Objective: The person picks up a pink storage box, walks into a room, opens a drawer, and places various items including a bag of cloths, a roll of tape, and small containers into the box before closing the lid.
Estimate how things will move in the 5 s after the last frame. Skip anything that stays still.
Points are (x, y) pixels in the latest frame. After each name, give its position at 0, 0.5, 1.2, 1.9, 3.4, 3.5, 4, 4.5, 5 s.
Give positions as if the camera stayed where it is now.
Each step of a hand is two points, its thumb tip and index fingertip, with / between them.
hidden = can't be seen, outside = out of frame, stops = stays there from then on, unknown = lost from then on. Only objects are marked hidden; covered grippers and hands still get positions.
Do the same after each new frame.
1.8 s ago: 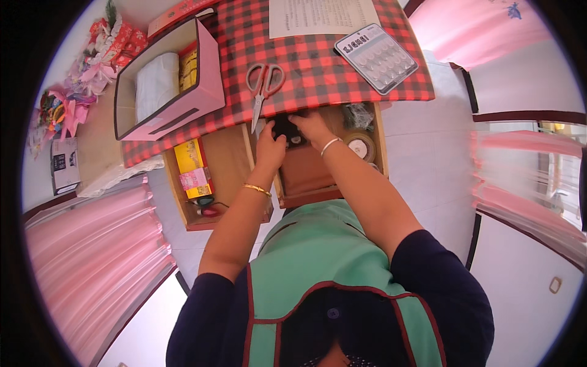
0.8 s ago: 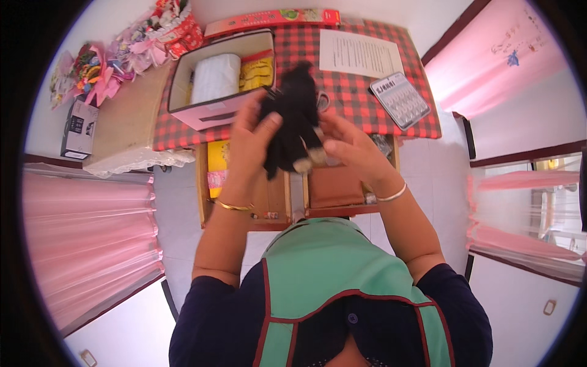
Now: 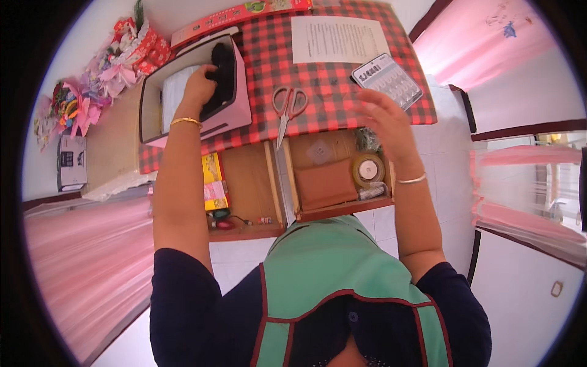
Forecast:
black gloves: (221, 78) (173, 91) (166, 96) stops
clear bag of green stems: (367, 139) (367, 139) (367, 139) (359, 141) (334, 150) (331, 155) (328, 170) (312, 160) (350, 197)
left hand: (212, 83)/(213, 68) (162, 93)/(161, 81) (282, 131)/(286, 117) (356, 132)/(352, 133) (333, 139)/(338, 140) (329, 159)/(334, 160) (324, 178)/(339, 166) (306, 173)/(327, 145) (324, 192)/(351, 176)
right hand: (371, 108)/(364, 95) (394, 117)/(386, 108) (310, 142)/(304, 133) (356, 148)/(364, 134) (332, 156)/(342, 145) (326, 182)/(339, 157) (347, 240)/(343, 202) (364, 261)/(357, 249) (365, 248)/(358, 237)

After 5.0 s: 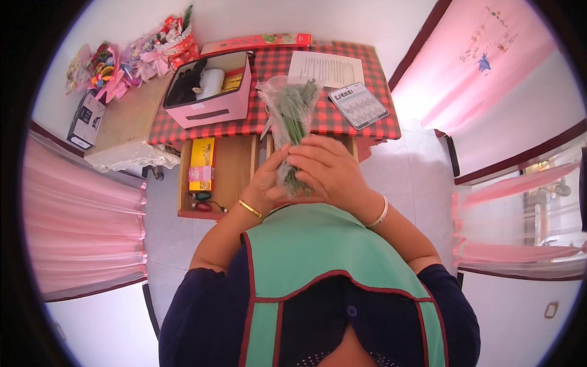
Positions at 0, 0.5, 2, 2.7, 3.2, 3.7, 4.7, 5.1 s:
clear bag of green stems: (292, 128) (284, 136) (305, 164) (306, 162) (283, 127) (285, 136) (277, 130) (232, 88)
left hand: (280, 143)/(303, 139) (278, 148)/(296, 143) (309, 170)/(312, 172) (299, 169)/(315, 178) (281, 137)/(301, 138) (280, 148)/(297, 146) (267, 136)/(293, 135) (223, 91)/(242, 97)
right hand: (303, 176)/(296, 160) (291, 159)/(296, 147) (325, 165)/(332, 160) (306, 154)/(307, 148) (296, 155)/(296, 148) (287, 148)/(289, 150) (298, 160)/(294, 159) (283, 147)/(275, 140)

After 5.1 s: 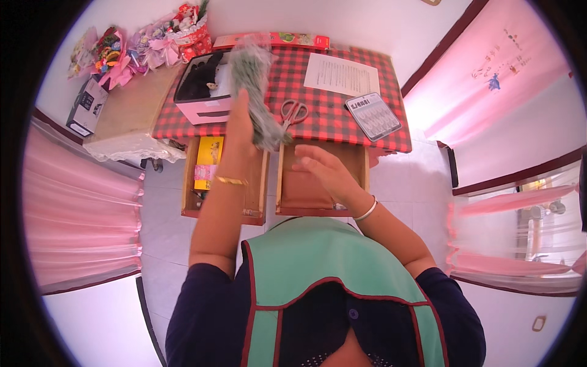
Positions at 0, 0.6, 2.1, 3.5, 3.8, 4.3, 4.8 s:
clear bag of green stems: (254, 90) (235, 62) (249, 77) stops
left hand: (244, 92)/(264, 100) (249, 73)/(239, 57) (333, 175)/(336, 168) (297, 195)/(295, 183) (293, 198)/(290, 187) (317, 213)/(320, 204) (308, 213)/(313, 210)
right hand: (306, 158)/(296, 148) (243, 59)/(252, 58) (358, 162)/(354, 156) (337, 198)/(337, 172) (323, 189)/(323, 170) (309, 184)/(309, 166) (329, 216)/(328, 214)

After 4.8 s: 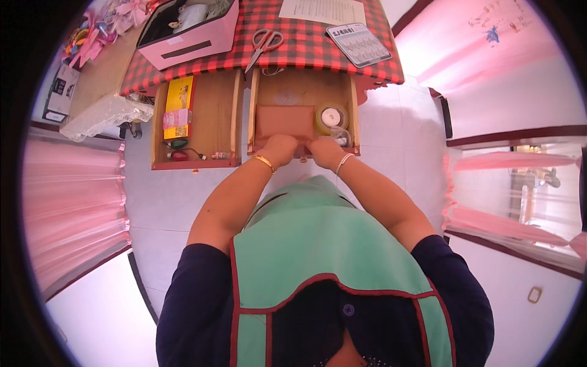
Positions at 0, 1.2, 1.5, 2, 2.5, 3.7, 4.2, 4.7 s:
white charger with cable: hidden (271, 102) (275, 129) (269, 152) (269, 150) (274, 148) (274, 136) (291, 134)
left hand: (290, 152)/(296, 148) (285, 163)/(284, 152) (275, 134)/(278, 129) (263, 154)/(267, 146) (263, 153)/(266, 143) (268, 152)/(271, 142) (270, 141)/(272, 132) (277, 125)/(278, 119)
right hand: (313, 153)/(313, 152) (287, 115)/(282, 113) (288, 138)/(281, 134) (298, 84)/(299, 78) (278, 85)/(282, 83) (283, 104)/(278, 100) (283, 123)/(278, 122) (286, 140)/(283, 125)

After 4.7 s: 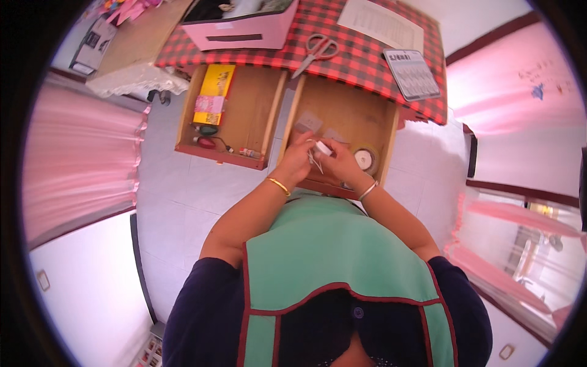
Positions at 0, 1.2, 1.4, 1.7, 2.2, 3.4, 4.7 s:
white charger with cable: (322, 150) (232, 128) stops
brown leather notebook: (319, 163) (338, 138) (338, 115) (327, 105) (326, 130) (317, 108) (321, 103)
gray ribbon spool: hidden (315, 140) (315, 140) (315, 140) (315, 140) (315, 140) (310, 159)
left hand: (310, 139)/(312, 132) (279, 129)/(282, 122) (284, 132)/(288, 126) (291, 144)/(294, 137) (311, 129)/(315, 130) (298, 153)/(301, 151) (288, 145)/(288, 133)
right hand: (317, 157)/(317, 140) (345, 133)/(342, 132) (353, 117)/(347, 116) (344, 99)/(339, 100) (333, 131)/(317, 138) (330, 108)/(330, 107) (321, 161)/(322, 150)

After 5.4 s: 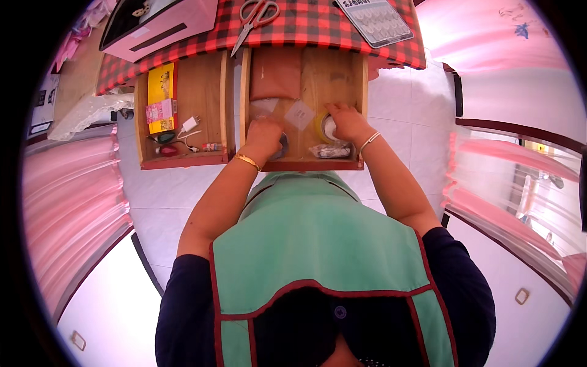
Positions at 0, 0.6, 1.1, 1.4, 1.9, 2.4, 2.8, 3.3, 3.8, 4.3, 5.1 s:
roll of clear tape: (330, 127) (308, 129) (302, 135) (276, 138) stops
gray ribbon spool: (278, 144) (274, 143) (282, 109) (283, 104) (278, 104) hidden hidden hidden (280, 104) stops
blister pack of white clips: (375, 20) (375, 20) (375, 20) (375, 20) (375, 20) (364, 45) (309, 98) (323, 73) stops
red-handled scissors: (252, 22) (252, 22) (252, 22) (252, 22) (252, 22) (252, 22) (252, 22) (252, 22) (264, 48) (331, 96) (316, 87)
small clear bag of parts: (330, 150) (330, 150) (330, 150) (330, 150) (330, 150) (330, 150) (330, 150) (330, 150) (330, 150) (330, 150) (332, 137)
left hand: (278, 142)/(283, 130) (268, 136)/(270, 130) (270, 104)/(271, 97) (271, 101)/(273, 91) (264, 101)/(266, 93) (316, 73)/(312, 69) (285, 104)/(286, 93) (294, 74)/(290, 64) (269, 78)/(267, 75) (300, 131)/(301, 127) (292, 151)/(294, 148)
right hand: (336, 125)/(329, 106) (313, 126)/(305, 111) (310, 132)/(305, 119) (284, 132)/(284, 120) (379, 51)/(384, 52) (365, 87)/(366, 76) (341, 133)/(336, 125) (319, 84)/(318, 74) (279, 62)/(270, 66) (344, 114)/(338, 110) (336, 134)/(332, 128)

